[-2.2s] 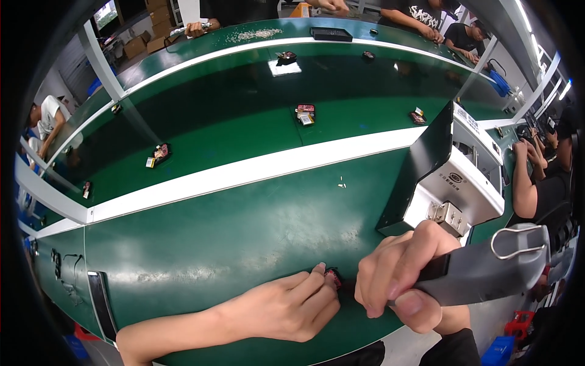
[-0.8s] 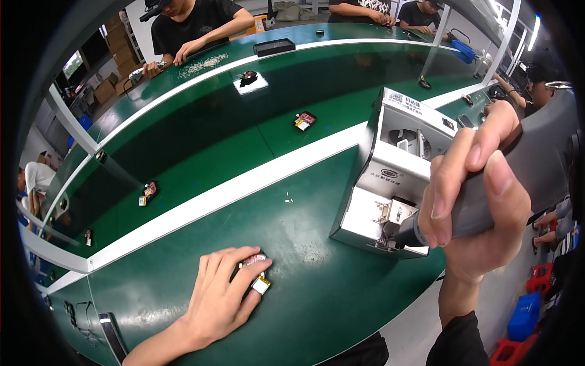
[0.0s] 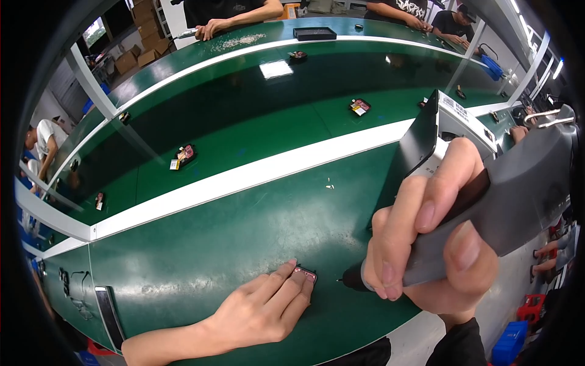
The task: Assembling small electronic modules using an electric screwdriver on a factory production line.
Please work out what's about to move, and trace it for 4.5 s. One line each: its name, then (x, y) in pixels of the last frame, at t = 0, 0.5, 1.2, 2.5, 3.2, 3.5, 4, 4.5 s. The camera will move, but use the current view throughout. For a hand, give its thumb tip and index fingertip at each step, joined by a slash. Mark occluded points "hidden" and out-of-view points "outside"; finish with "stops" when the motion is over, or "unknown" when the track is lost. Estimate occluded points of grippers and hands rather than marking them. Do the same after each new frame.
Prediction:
gray electric screwdriver: (471, 224) (408, 263) (333, 299) (452, 343) outside outside outside outside
small black module with red circuit board: (303, 276) (276, 285) (252, 292) (225, 143) stops
small black module with red circuit board: (183, 156) (183, 156) (183, 156) (175, 157) (220, 241) (226, 289) stops
left hand: (293, 290)/(303, 283) (285, 306)/(290, 292) (263, 314)/(270, 294) (217, 145)/(219, 123) (224, 255)/(218, 230) (245, 341)/(238, 320) (241, 360)/(236, 355) (229, 364)/(224, 354)
right hand: (466, 242)/(431, 203) (366, 297)/(367, 236) (265, 317)/(300, 259) (463, 341)/(458, 317) outside unknown

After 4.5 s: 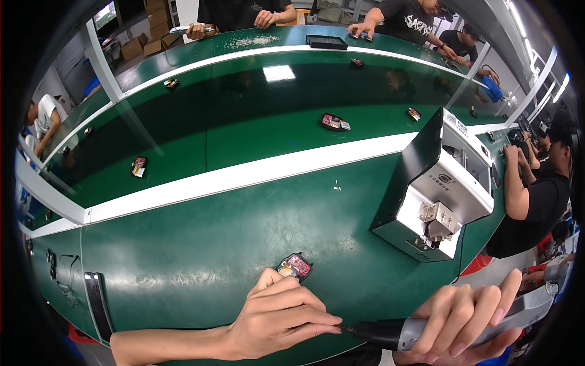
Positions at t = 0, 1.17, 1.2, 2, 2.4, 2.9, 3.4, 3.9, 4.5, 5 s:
gray electric screwdriver: (462, 328) (444, 322) (443, 322) (391, 324) (323, 280) (290, 273) (255, 280) (254, 328) (230, 329) outside
small black module with red circuit board: (294, 268) (281, 270) (281, 270) (265, 282) (252, 281) (242, 280) (231, 281) (226, 282) (209, 282) (201, 227)
left hand: (334, 333)/(334, 319) (271, 289)/(276, 277) (268, 287)/(275, 276) (254, 284)/(264, 273) (242, 290)/(239, 284) (230, 288)/(228, 285) (218, 291)/(218, 288) (209, 296)/(210, 292) (203, 297)/(199, 295) (187, 228)/(194, 221)
right hand: (514, 345)/(497, 311) (500, 324)/(488, 302) (499, 325)/(487, 303) (479, 347)/(453, 299) (301, 331)/(314, 243) (217, 284)/(260, 237) (167, 273)/(211, 243) (171, 305)/(207, 284) (163, 315)/(183, 287) unknown

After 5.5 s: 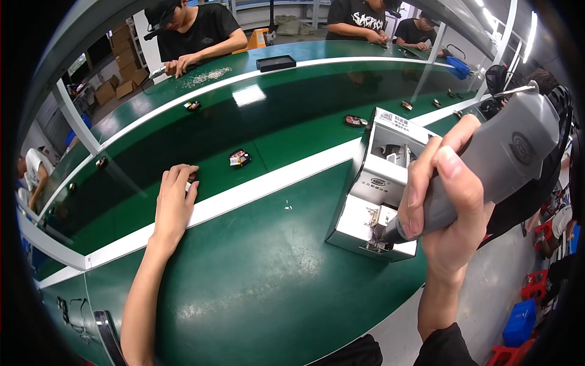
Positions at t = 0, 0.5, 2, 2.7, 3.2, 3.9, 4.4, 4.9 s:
gray electric screwdriver: (466, 174) (448, 190) (219, 304) (215, 307) (190, 319) (169, 307) (184, 330) (239, 362)
small black module with red circuit board: (190, 181) (249, 253) (228, 302) (215, 304) (199, 305) (181, 307) (168, 311) (158, 310)
left hand: (196, 186)/(194, 170) (246, 269)/(249, 255) (230, 309)/(221, 316) (219, 313)/(212, 318) (208, 315)/(203, 318) (196, 320)/(193, 321) (190, 322)/(186, 324) (184, 309)/(184, 309)
right hand: (446, 147)/(446, 157) (423, 168)/(419, 178) (183, 321)/(244, 269) (178, 320)/(217, 278) (156, 320)/(191, 288) (139, 307)/(174, 285) (147, 331)/(155, 313) outside/(242, 355)

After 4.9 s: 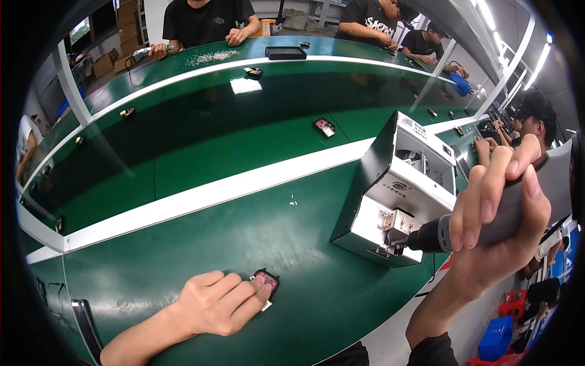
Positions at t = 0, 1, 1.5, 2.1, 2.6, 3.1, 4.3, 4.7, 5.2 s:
gray electric screwdriver: (494, 215) (451, 196) (448, 283) (463, 287) (445, 330) (396, 316) (300, 292) (273, 302) (235, 342)
small black module with red circuit board: (264, 285) (213, 147) stops
small black module with red circuit board: (59, 224) (59, 224) (84, 232) (138, 243) (257, 294) (267, 289) (241, 296) (232, 298) (217, 302)
left hand: (254, 286)/(261, 285) (128, 167)/(122, 152) (69, 211)/(64, 201) (150, 255)/(142, 234) (262, 313)/(264, 288) (258, 305)/(261, 300) (238, 316)/(242, 301) (231, 312)/(231, 304) (213, 326)/(214, 313)
right hand: (538, 172)/(516, 175) (463, 148)/(455, 162) (509, 235)/(496, 201) (524, 239)/(511, 198) (532, 292)/(507, 269) (462, 316)/(434, 287) (251, 295)/(276, 266) (221, 310)/(254, 280) outside/(257, 315)

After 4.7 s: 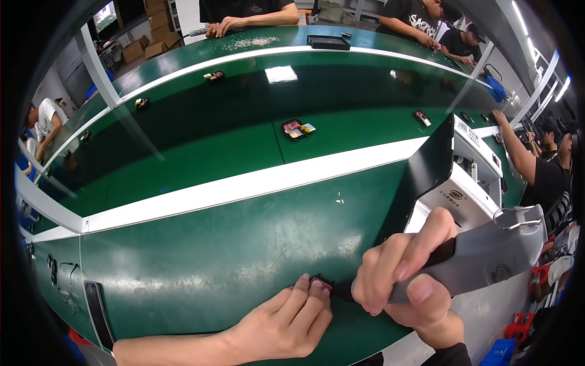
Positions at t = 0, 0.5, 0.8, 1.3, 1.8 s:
gray electric screwdriver: (452, 265) (452, 303) (418, 310) (371, 340) outside
small black module with red circuit board: (321, 286) (299, 292) (290, 299) (273, 303) (259, 307)
left hand: (313, 302)/(314, 293) (287, 318)/(294, 304) (279, 318)/(285, 308) (262, 319)/(270, 310) (250, 322)/(257, 314)
right hand: (413, 285)/(410, 256) (479, 317)/(455, 275) (395, 332)/(387, 278) (341, 364)/(352, 296) outside/(353, 348)

